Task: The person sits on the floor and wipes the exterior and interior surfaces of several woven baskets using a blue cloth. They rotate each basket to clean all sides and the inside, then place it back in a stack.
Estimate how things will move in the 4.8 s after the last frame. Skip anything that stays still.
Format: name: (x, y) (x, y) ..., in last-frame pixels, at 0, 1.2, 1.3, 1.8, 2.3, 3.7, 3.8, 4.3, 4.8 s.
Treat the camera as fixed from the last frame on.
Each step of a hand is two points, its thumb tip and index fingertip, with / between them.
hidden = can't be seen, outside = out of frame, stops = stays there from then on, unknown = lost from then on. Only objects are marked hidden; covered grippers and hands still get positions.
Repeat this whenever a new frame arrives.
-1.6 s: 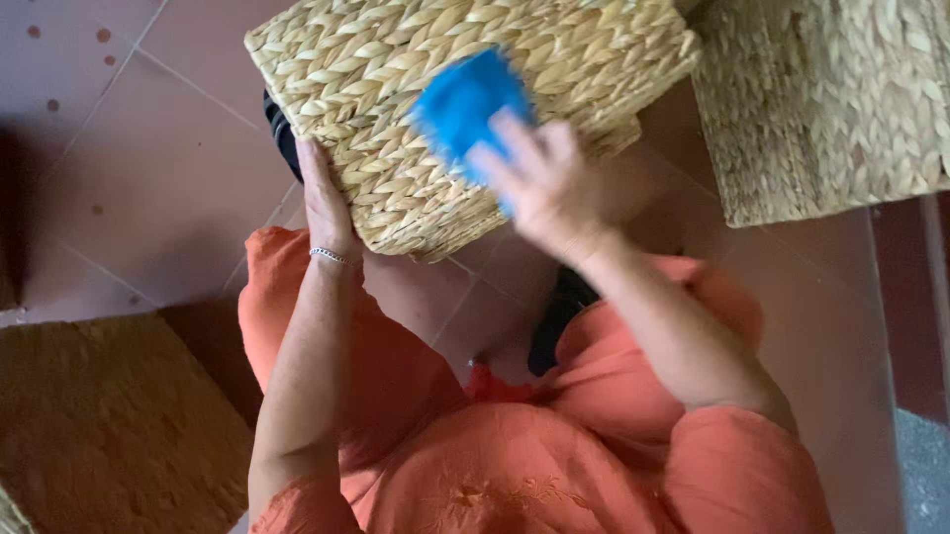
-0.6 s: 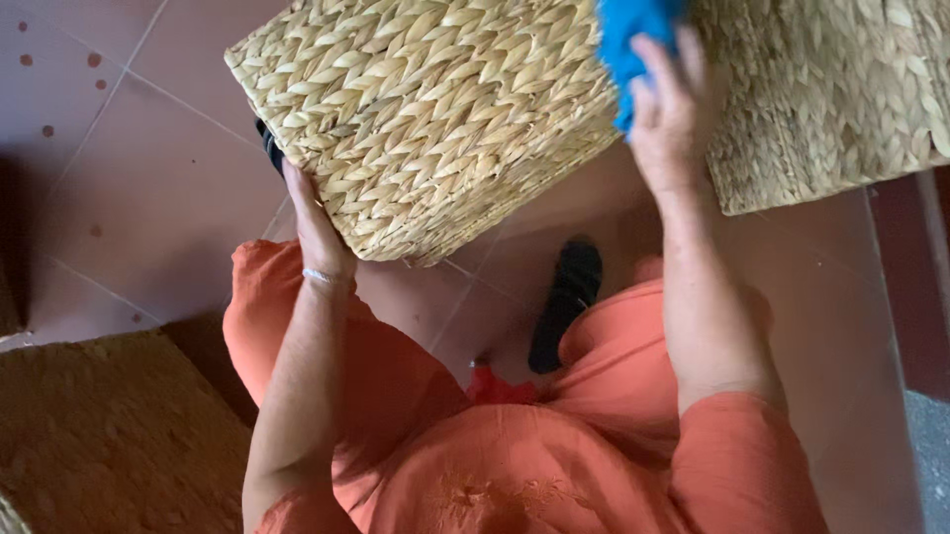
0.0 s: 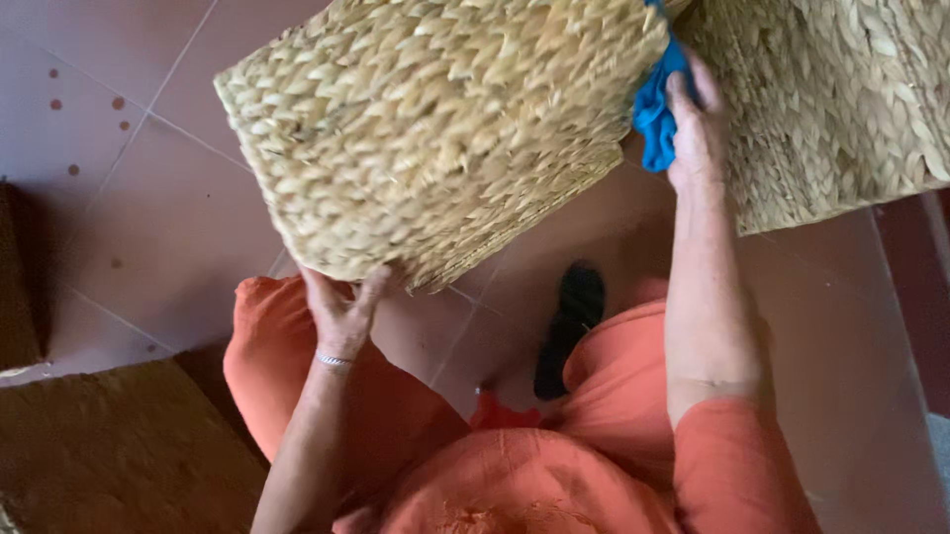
blue cloth: (659, 101) (503, 63) (653, 12) (335, 217) (646, 34) outside outside (394, 186) (606, 58)
woven rectangular basket: (445, 126) (471, 141) (462, 139) (470, 113) (464, 129) (498, 153) (492, 145) (518, 123) (485, 134)
left hand: (385, 270)/(312, 230) (310, 220)/(260, 186) (313, 213)/(258, 176) (288, 218)/(260, 177) (297, 218)/(261, 178) (409, 260)/(332, 215) (416, 250)/(329, 207) (356, 225)/(320, 184) (316, 220)/(280, 177)
right hand: (673, 77)/(675, 49) (490, 136)/(471, 123) (598, 78)/(593, 40) (366, 280)/(311, 275) (583, 96)/(574, 55) (710, 53)/outside (734, 40)/outside (433, 241)/(394, 232) (584, 136)/(579, 86)

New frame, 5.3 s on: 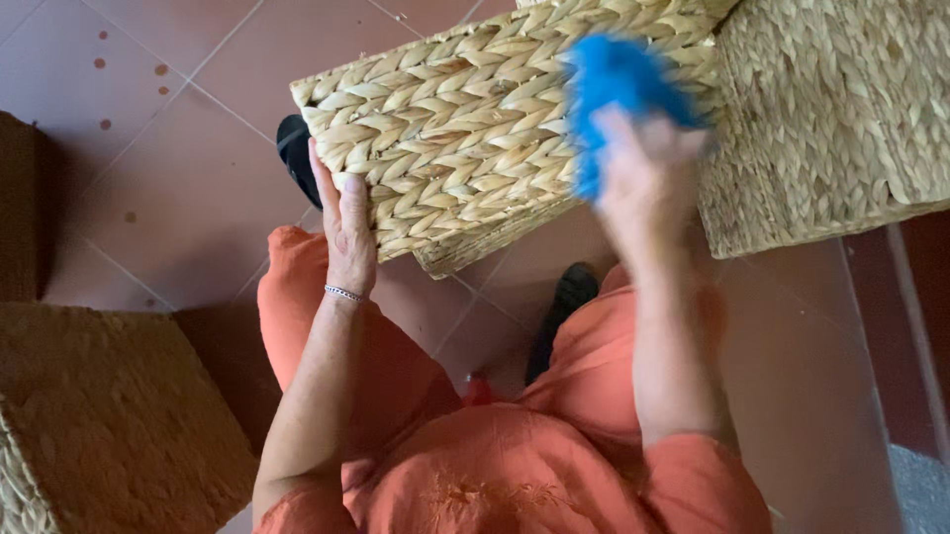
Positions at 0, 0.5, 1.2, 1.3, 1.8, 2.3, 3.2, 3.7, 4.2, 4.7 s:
blue cloth: (626, 98) (419, 195) (707, 117) (707, 138) (732, 220) (736, 180) (55, 101) (269, 96) (412, 71) (585, 83)
woven rectangular basket: (505, 126) (494, 112) (494, 112) (501, 127) (549, 152) (523, 131) outside outside outside (222, 265)
left hand: (354, 178)/(313, 138) (320, 159)/(298, 125) (335, 139)/(316, 103) (349, 169)/(319, 126) (381, 256)/(321, 189) (350, 210)/(273, 146) outside outside (71, 424)/outside (430, 177)/(408, 161)
right hand: (613, 148)/(600, 119) (427, 247)/(406, 223) (734, 90)/(743, 70) (742, 97)/(740, 82) (754, 145)/(750, 160) (731, 133)/(737, 142) (39, 47)/(27, 39) (265, 58)/(258, 59) (424, 37)/(408, 39) (591, 75)/(599, 54)

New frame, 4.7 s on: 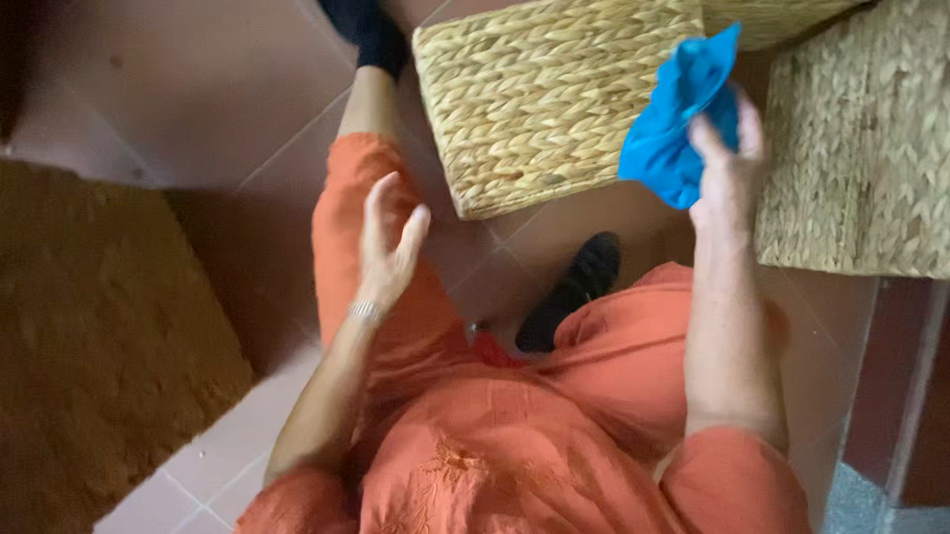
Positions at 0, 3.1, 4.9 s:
blue cloth: (681, 119) (700, 131) (600, 142)
woven rectangular basket: (557, 101) (538, 115) (599, 173)
left hand: (418, 214)/(392, 178) (433, 164)/(424, 164) (478, 268)/(426, 203)
right hand: (696, 113)/(718, 78) (670, 156)/(673, 136) (600, 181)/(603, 173)

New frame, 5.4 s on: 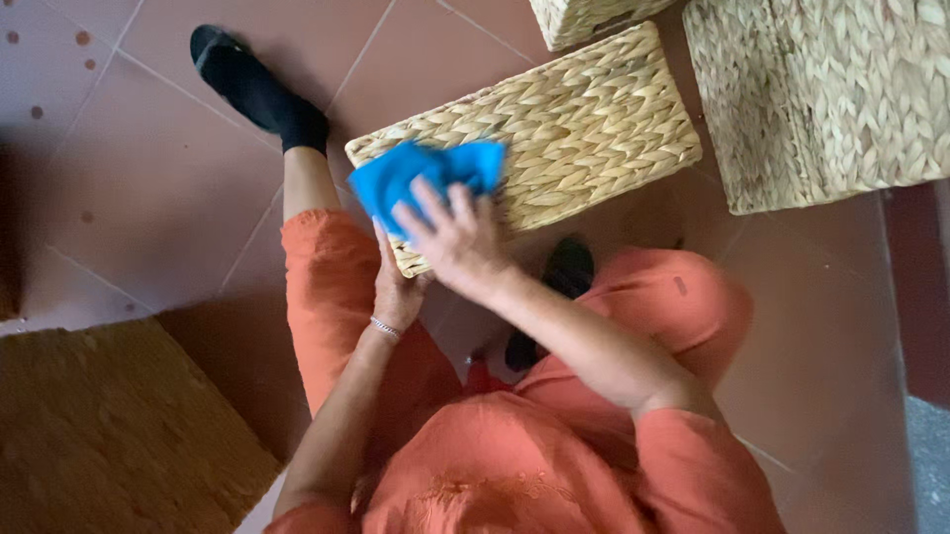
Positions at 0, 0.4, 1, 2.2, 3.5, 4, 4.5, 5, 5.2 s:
blue cloth: (420, 178) (642, 95) (524, 150) (610, 224) (349, 132) (526, 107) (499, 111) (356, 138) (356, 128)
woven rectangular basket: (527, 145) (511, 143) (519, 145) (459, 165) (465, 158) stops
left hand: (434, 264)/(384, 214) (398, 215)/(355, 159) (548, 195)/(476, 135) (577, 242)/(617, 213) (373, 184)/(357, 138) (503, 135)/(527, 94) (502, 162)/(503, 130) (363, 173)/(370, 141) (387, 172)/(356, 133)
right hand: (435, 220)/(420, 198) (601, 129)/(617, 96) (629, 146)/(657, 116) (530, 263)/(569, 219) (531, 266)/(599, 204) (531, 263)/(598, 202) (529, 263)/(598, 205) stops

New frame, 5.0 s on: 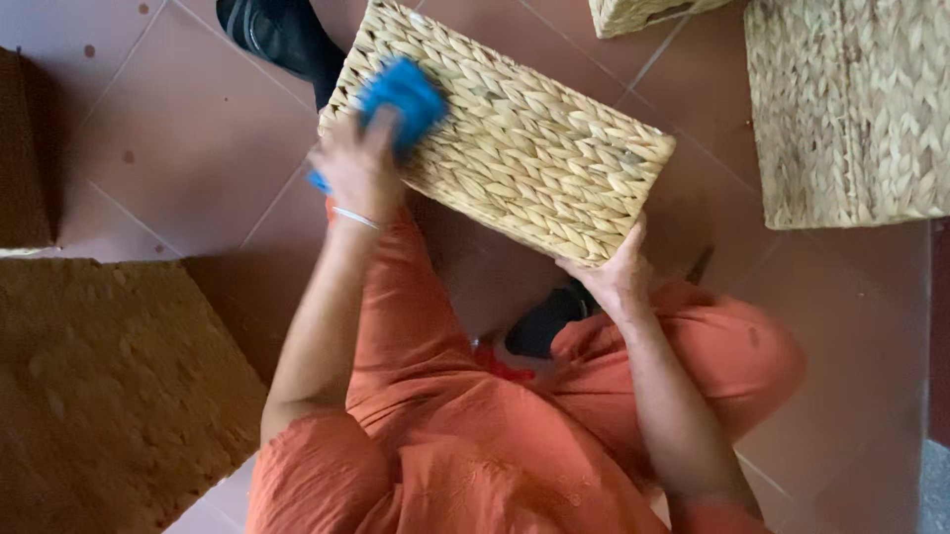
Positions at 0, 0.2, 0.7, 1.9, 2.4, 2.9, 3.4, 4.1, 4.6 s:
blue cloth: (395, 107) (396, 96) (530, 147) (410, 88) (548, 89) (554, 179) (363, 84) (349, 156) (347, 139)
woven rectangular basket: (497, 133) (502, 135) (495, 125) (495, 130) (493, 131) (494, 130) (498, 130) (515, 135) (539, 153)
left hand: (397, 143)/(408, 111) (422, 144)/(395, 101) (505, 185)/(526, 155) (415, 139)/(421, 102) (523, 130)/(548, 86) (538, 213)/(553, 185) (366, 100)/(364, 65) (352, 170)/(322, 129) (356, 164)/(321, 140)
right hand: (560, 256)/(637, 204) (561, 256)/(639, 206) (562, 250)/(637, 193) (560, 252)/(633, 199) (563, 247)/(642, 190) (561, 251)/(632, 202) (558, 257)/(631, 195) (630, 207)/(675, 169) (652, 196)/(697, 183)

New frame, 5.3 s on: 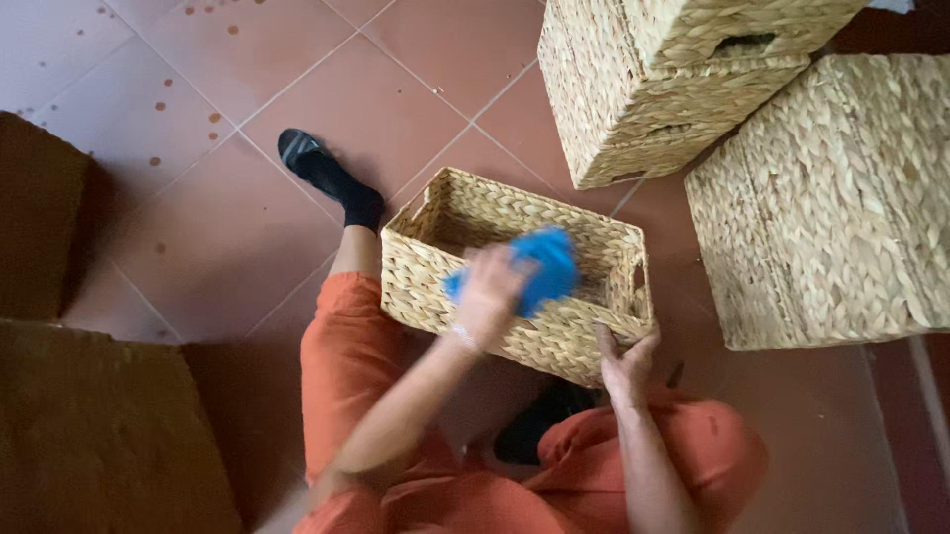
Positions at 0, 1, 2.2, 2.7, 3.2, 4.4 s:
blue cloth: (534, 270) (388, 254) (572, 321) (408, 271) (565, 322) (406, 203)
woven rectangular basket: (517, 274) (512, 277) (494, 272) (503, 266) (508, 255) (519, 257)
left hand: (519, 299)/(530, 262) (398, 273)/(394, 249) (566, 345)/(581, 318) (397, 284)/(407, 260) (566, 344)/(583, 318) (417, 204)/(399, 164)
right hand: (597, 317)/(646, 304) (574, 334)/(631, 318) (578, 327)/(628, 298) (580, 319)/(629, 298) (594, 321)/(634, 287) (548, 327)/(613, 280)

